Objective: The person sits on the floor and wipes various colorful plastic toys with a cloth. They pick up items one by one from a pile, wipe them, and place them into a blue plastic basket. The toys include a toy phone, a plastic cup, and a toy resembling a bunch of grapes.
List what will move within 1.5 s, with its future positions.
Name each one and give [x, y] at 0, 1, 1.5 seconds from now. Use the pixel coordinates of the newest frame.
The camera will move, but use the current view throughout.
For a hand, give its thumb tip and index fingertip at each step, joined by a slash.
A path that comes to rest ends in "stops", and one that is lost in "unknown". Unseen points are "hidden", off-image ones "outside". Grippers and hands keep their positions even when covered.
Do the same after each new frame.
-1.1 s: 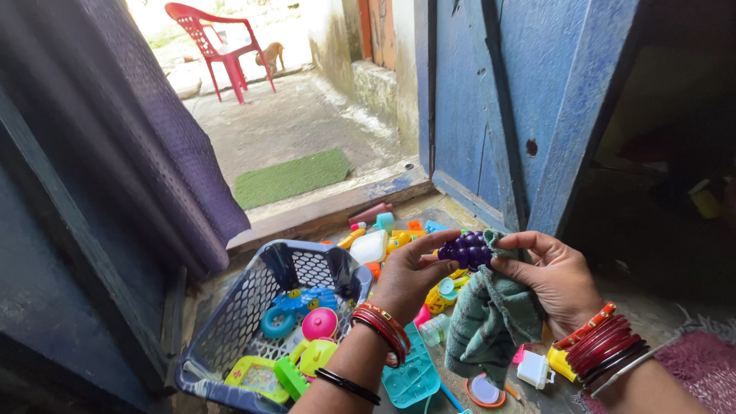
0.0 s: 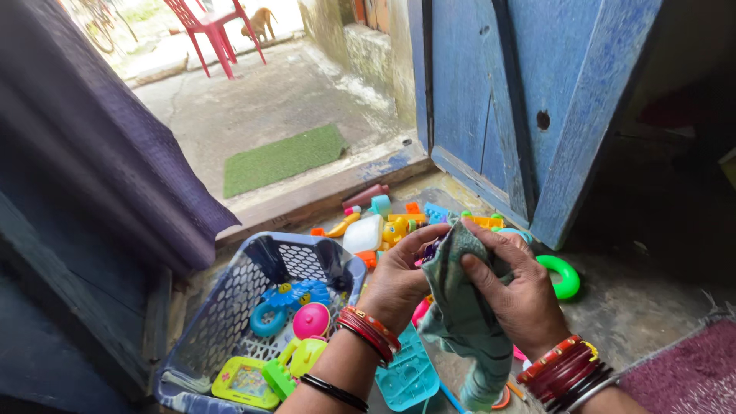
purple toy grape bunch: [437, 250] [445, 245] [446, 232]
left hand: [452, 270]/[449, 232] [458, 266]/[458, 226] [452, 253]/[448, 212]
right hand: [467, 264]/[470, 231] [466, 248]/[469, 223] [487, 251]/[476, 248]

